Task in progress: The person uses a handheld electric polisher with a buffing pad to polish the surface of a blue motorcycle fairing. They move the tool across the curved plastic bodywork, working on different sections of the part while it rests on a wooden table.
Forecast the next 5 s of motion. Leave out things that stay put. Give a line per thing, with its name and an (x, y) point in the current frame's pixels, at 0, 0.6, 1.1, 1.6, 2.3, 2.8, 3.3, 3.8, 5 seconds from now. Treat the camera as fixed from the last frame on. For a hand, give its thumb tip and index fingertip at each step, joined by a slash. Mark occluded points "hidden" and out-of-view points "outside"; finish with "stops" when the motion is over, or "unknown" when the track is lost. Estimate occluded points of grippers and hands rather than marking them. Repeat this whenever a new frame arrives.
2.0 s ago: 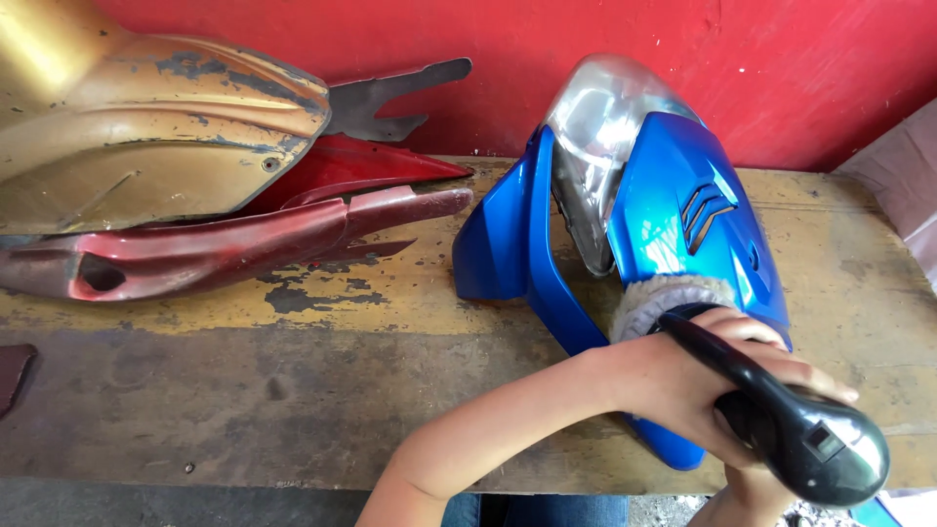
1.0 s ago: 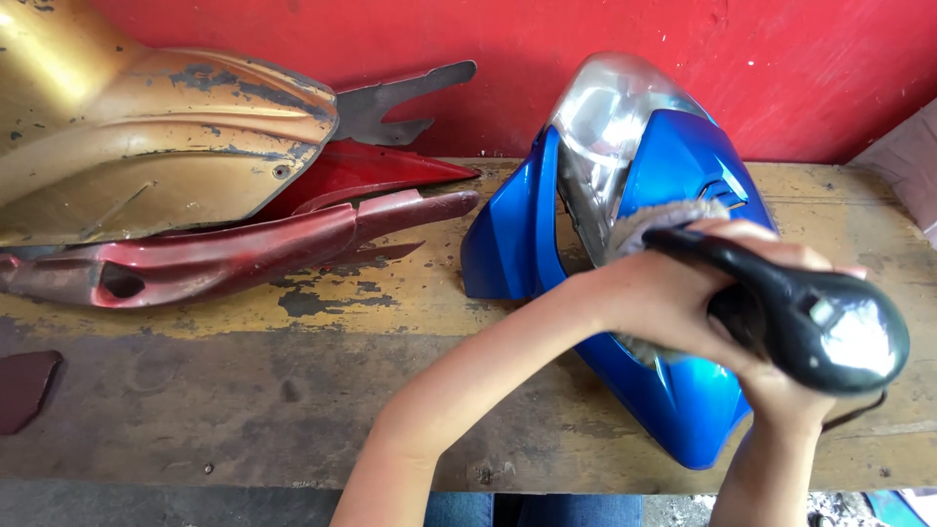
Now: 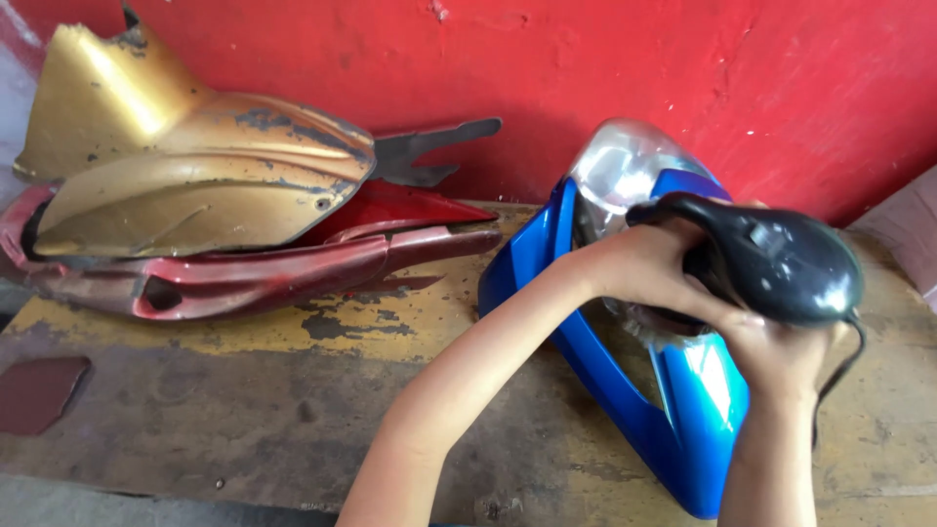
black electric polisher with buffing pad: (739, 266) (766, 273) (793, 283) (821, 295) (836, 345) (847, 348) (844, 363) (856, 371) (858, 442)
left hand: (741, 333)/(756, 262) (773, 342)/(790, 277) (814, 351)/(843, 267) (838, 364)/(859, 307) (841, 415)/(858, 363) (859, 418)/(883, 368) (861, 433)/(881, 387) (864, 441)/(892, 394) outside/(925, 488)
right hand: (698, 279)/(749, 242) (726, 284)/(785, 238) (761, 299)/(826, 256) (786, 317)/(855, 271) (803, 362)/(868, 332) (815, 365)/(876, 338) (823, 376)/(877, 356) (832, 384)/(895, 364) (852, 431)/(936, 425)

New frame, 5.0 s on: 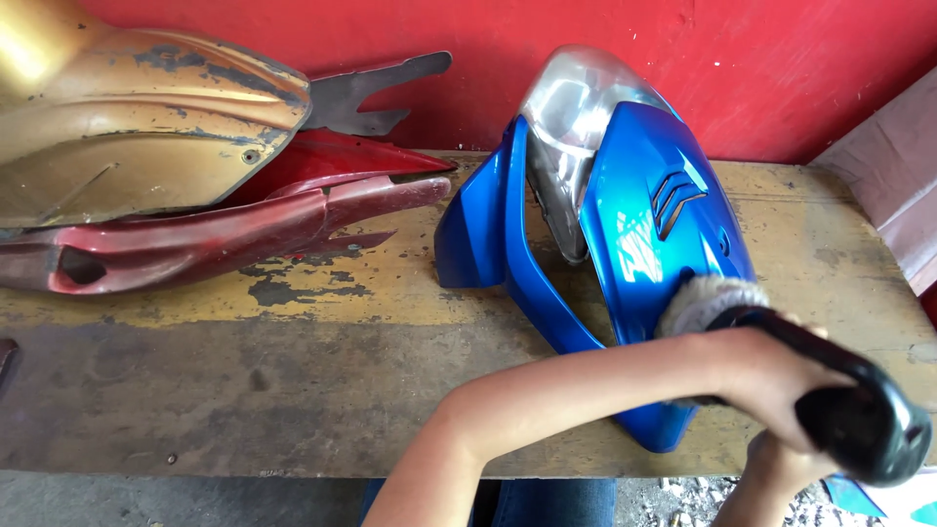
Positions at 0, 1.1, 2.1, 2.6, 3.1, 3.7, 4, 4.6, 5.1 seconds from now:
black electric polisher with buffing pad: (805, 381) (725, 389) hidden hidden (720, 414) (682, 417) (608, 382) (545, 390) (523, 392)
blue motorcycle fairing with headlight: (615, 237) (615, 237) (619, 240) (629, 255) (624, 261) (621, 262) (624, 259) stops
left hand: (816, 457)/(861, 418) (722, 461)/(808, 399) (527, 296)/(527, 287) (498, 276)/(513, 273) (472, 232)/(490, 238) (485, 336)/(462, 306) (580, 497)/(545, 374) (592, 445)/(580, 345) (572, 425)/(540, 346)
right hand: (801, 372)/(875, 360) (690, 393)/(741, 361) unknown

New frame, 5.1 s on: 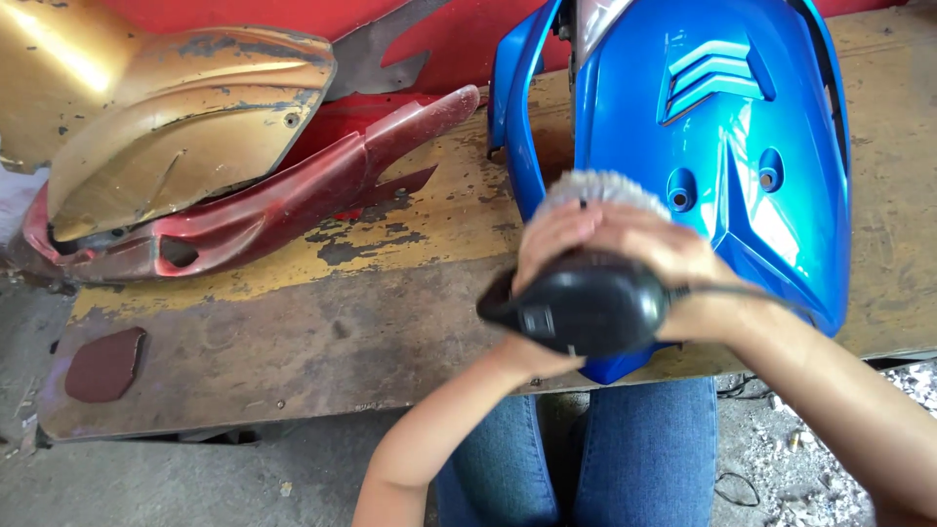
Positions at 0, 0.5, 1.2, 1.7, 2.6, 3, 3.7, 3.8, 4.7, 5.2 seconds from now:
black electric polisher with buffing pad: (583, 285) (561, 336) (574, 397) (599, 366) (681, 297) (712, 295) (782, 258) (799, 287) (852, 255) (890, 270)
left hand: (640, 312)/(589, 229) (613, 367)/(540, 296) (615, 417)/(540, 367) (618, 365)/(578, 319) (722, 326)/(705, 237) (760, 326)/(753, 231) (820, 306)/(851, 182) (848, 312)/(879, 232) (900, 306)/outside (910, 325)/outside
right hand: (596, 302)/(584, 237) (565, 353)/(530, 310) (588, 423)/(551, 378) (623, 379)/(580, 329) (689, 303)/(688, 255) (726, 284)/(723, 255) (788, 244)/(801, 209) (802, 263)/(823, 224) (881, 241)/outside outside

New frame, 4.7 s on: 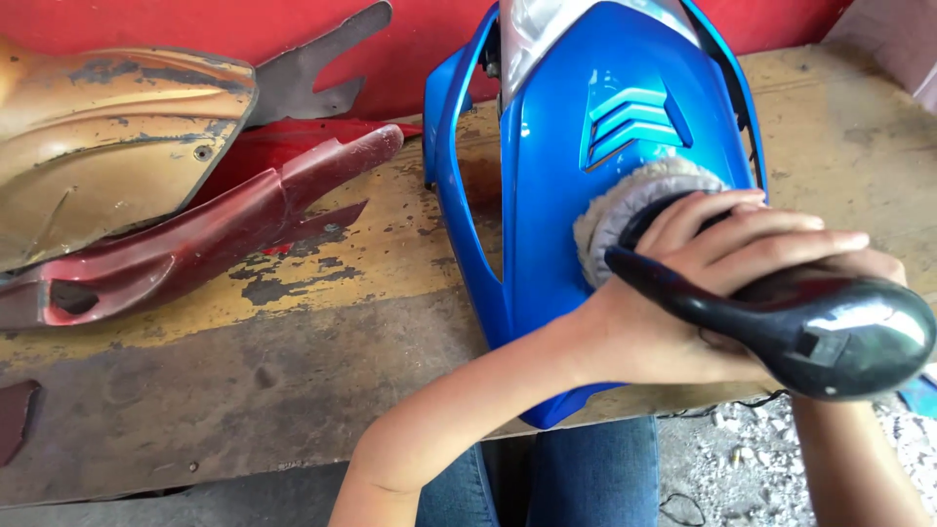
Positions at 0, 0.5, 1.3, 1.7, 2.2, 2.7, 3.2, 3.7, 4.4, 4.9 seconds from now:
black electric polisher with buffing pad: (761, 293) (794, 307) (680, 206) (607, 212) (542, 236) (501, 215) (550, 206) (552, 227) (564, 135) (579, 95)
left hand: (789, 370)/(833, 250) (799, 386)/(850, 273) (664, 298)/(685, 165) (596, 301)/(607, 177) (533, 317)/(530, 185) (525, 285)/(483, 124) (556, 279)/(559, 151) (552, 299)/(552, 175) (557, 203)/(573, 61) (595, 166)/(608, 95)
right hand: (792, 267)/(839, 253) (894, 278)/(888, 244) (732, 264)/(741, 196) (567, 248)/(550, 178) (538, 286)/(526, 190) (478, 266)/(529, 142) (559, 260)/(560, 195) (566, 273)/(570, 194) (587, 198)/(571, 142) (572, 168)/(568, 86)

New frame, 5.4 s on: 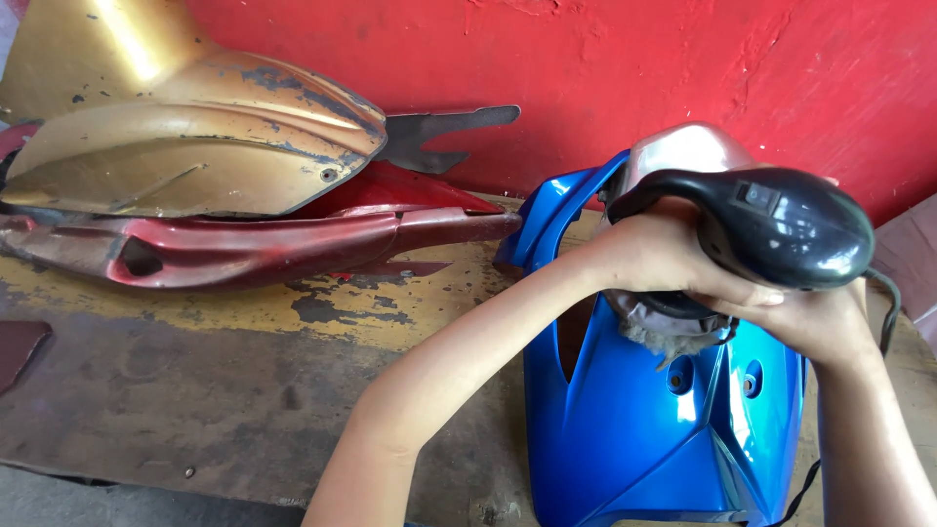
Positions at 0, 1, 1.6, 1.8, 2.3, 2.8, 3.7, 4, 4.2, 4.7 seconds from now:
black electric polisher with buffing pad: (739, 246) (783, 216) (833, 226) (857, 246) (882, 262) (905, 259) (927, 256) (921, 303) (916, 304) (917, 338)
left hand: (760, 305)/(747, 262) (802, 267)/(790, 225) (865, 284)/(854, 242) (880, 306)/(865, 271) (910, 320)/(908, 270) (929, 313)/(915, 248) outside outside outside outside
right hand: (706, 299)/(726, 237) (745, 263)/(781, 202) (785, 275)/(826, 194) (805, 301)/(848, 228) (808, 304)/(855, 237) (829, 291)/(885, 242) (857, 282)/(906, 250) (850, 328)/(889, 305) (862, 327)/(900, 305) (870, 362)/(917, 331)

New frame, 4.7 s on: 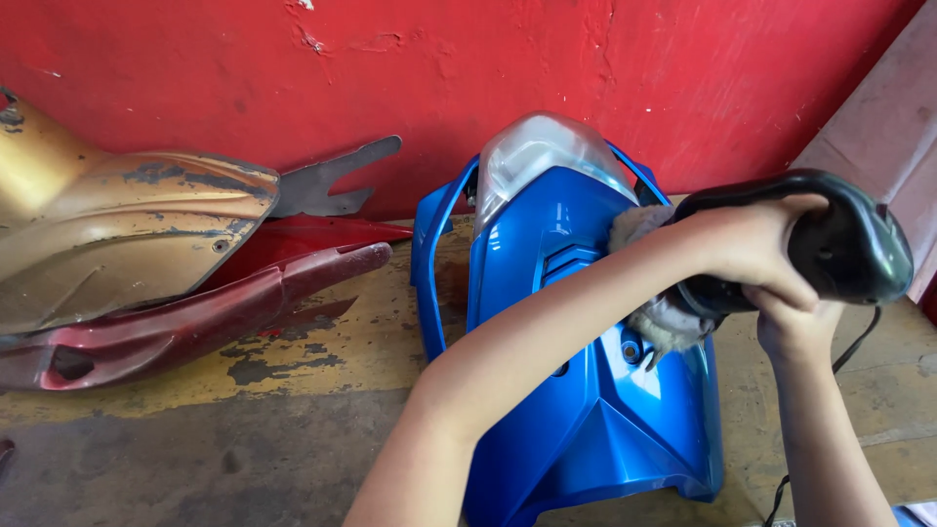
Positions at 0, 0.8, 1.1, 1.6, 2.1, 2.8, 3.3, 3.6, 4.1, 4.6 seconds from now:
black electric polisher with buffing pad: (776, 256) (756, 261) (735, 262) (693, 259) (655, 285) (611, 311) (574, 331) (569, 403) (617, 399) (671, 378)
left hand: (806, 304)/(831, 210) (770, 313)/(799, 240) (735, 320)/(760, 252) (689, 318)/(717, 248) (652, 361)/(670, 295) (614, 375)/(631, 307) (578, 416)/(613, 300) (565, 478)/(589, 385) (609, 493)/(660, 367) (685, 436)/(723, 345)
right hand: (747, 289)/(782, 248) (727, 302)/(760, 267) (695, 312)/(734, 258) (654, 312)/(685, 238) (612, 341)/(623, 254) (549, 374)/(542, 284) (558, 371)/(547, 309) (587, 385)/(576, 337) (618, 399)/(604, 353) (642, 371)/(642, 325)

